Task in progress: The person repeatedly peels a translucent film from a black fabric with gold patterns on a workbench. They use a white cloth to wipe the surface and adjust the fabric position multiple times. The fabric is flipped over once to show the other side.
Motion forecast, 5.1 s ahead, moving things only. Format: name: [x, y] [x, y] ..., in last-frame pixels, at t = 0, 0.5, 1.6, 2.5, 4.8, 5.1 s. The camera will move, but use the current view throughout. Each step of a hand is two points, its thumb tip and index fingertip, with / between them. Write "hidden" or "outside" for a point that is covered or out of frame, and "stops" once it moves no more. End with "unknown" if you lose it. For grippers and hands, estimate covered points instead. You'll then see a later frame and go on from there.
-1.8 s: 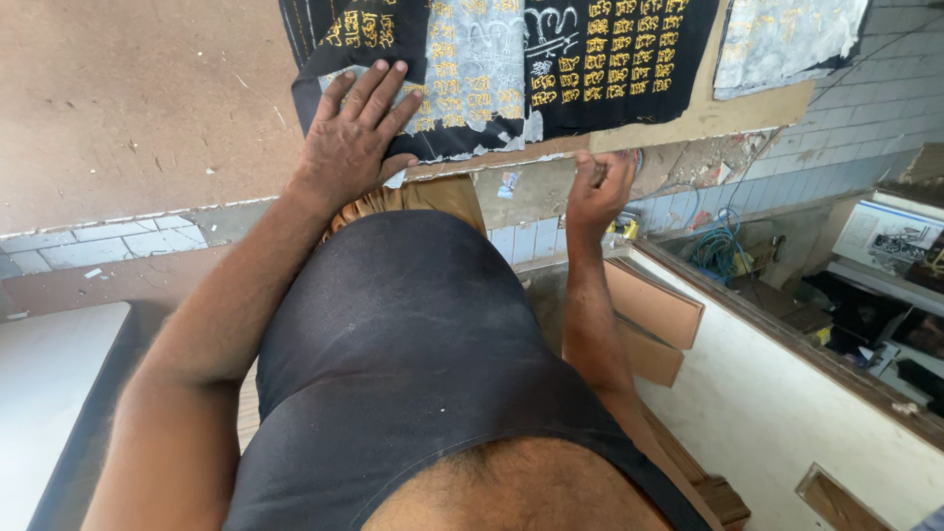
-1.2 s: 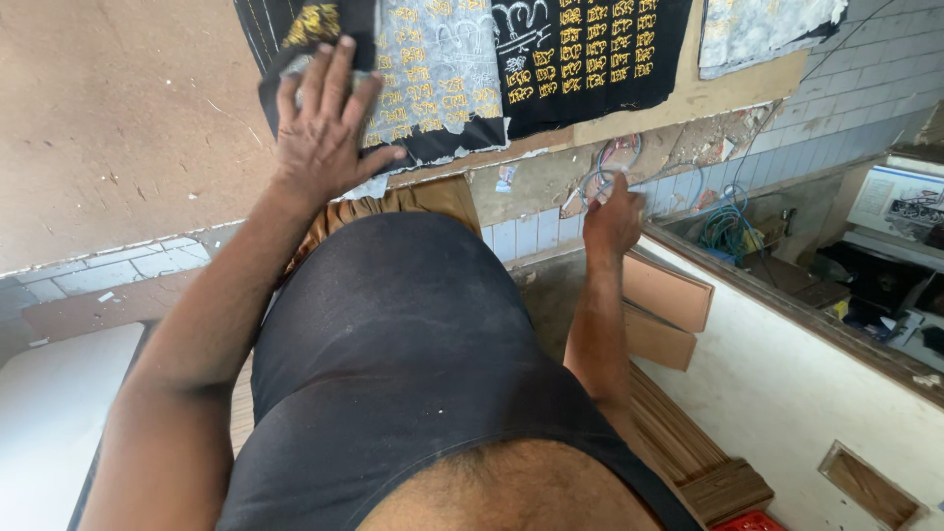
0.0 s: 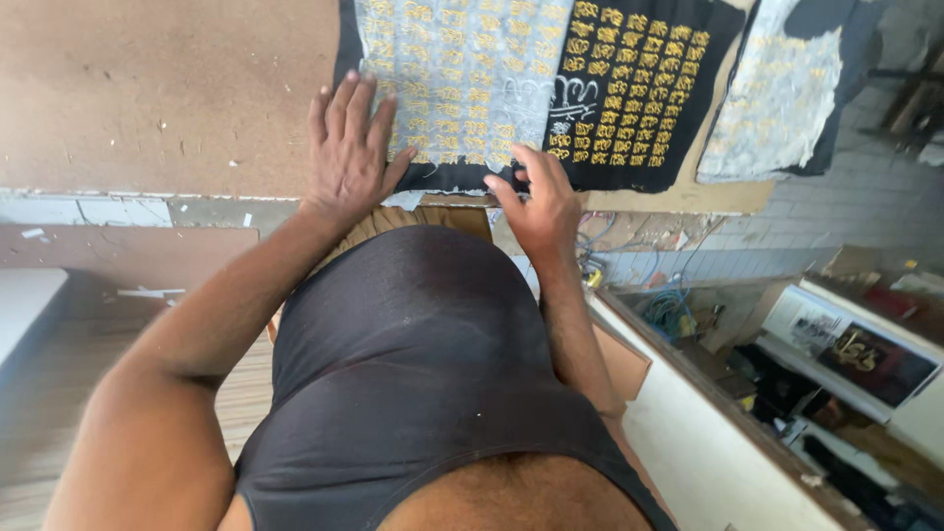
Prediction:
stack of black fabric with gold embroidery: [538, 91] [489, 63] [464, 63] [461, 45] [604, 17] [599, 39]
torn strip of white translucent film: hidden [358, 78] outside hidden hidden hidden
left hand: [417, 152]/[391, 102] [377, 150]/[275, 97] [374, 152]/[265, 89] [373, 150]/[261, 79] outside [397, 122]/[369, 117]
right hand: [491, 183]/[514, 154] [361, 127]/[345, 108] outside unknown

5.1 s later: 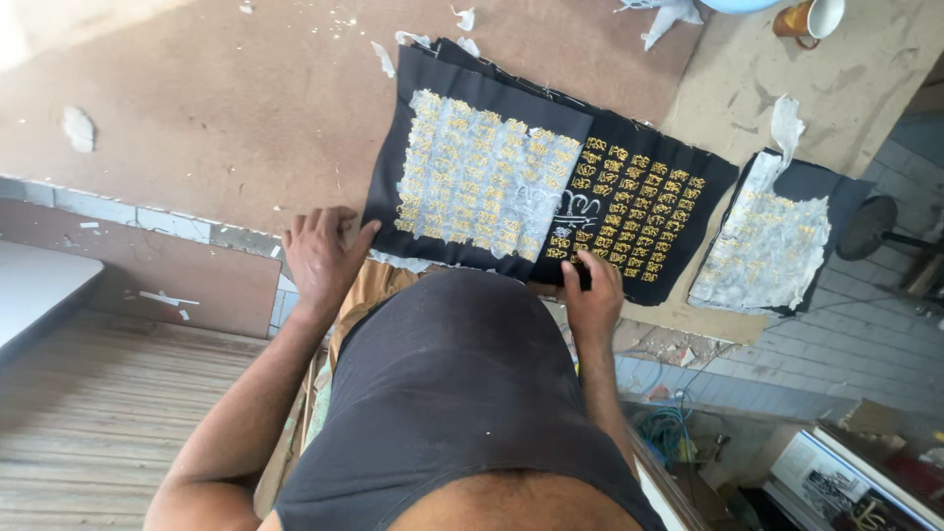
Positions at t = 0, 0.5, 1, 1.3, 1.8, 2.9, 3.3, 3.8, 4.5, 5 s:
stack of black fabric with gold embroidery: [552, 183] [518, 228] [505, 224] [506, 226] [503, 197] [526, 156] [532, 184] [532, 183] stops
left hand: [373, 222]/[350, 215] [294, 249]/[291, 247] [188, 307]/[191, 302] [201, 274]/[205, 266] [389, 171]/[354, 116] [499, 175]/[486, 122] [385, 117]/[351, 106] [372, 131]/[355, 136] [386, 193]/[343, 166] [376, 184]/[350, 167]
right hand: [563, 258]/[580, 245] [392, 290]/[397, 268] [325, 243]/[331, 242] [444, 214]/[440, 213] [395, 236]/[396, 229] [643, 196]/[663, 193] [626, 244]/[639, 239] [639, 234]/[653, 237] [646, 241]/[653, 248] [642, 232]/[662, 210]

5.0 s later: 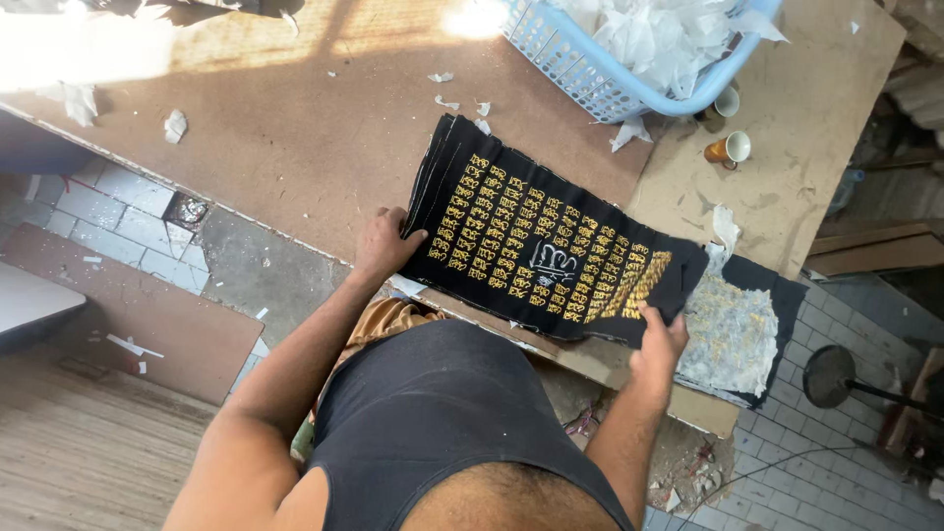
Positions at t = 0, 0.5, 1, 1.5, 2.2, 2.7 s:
stack of black fabric with gold embroidery: [546, 243] [472, 223] [460, 225] [449, 227] [312, 60] [353, 176]
left hand: [423, 233]/[406, 219] [405, 222]/[403, 222] [382, 229]/[390, 219] [390, 235]/[382, 215] outside outside
right hand: [641, 303]/[658, 289] [527, 253]/[539, 246] [518, 258]/[524, 261] [510, 275]/[531, 266] [501, 312]/[528, 298] [414, 290]/[472, 258]

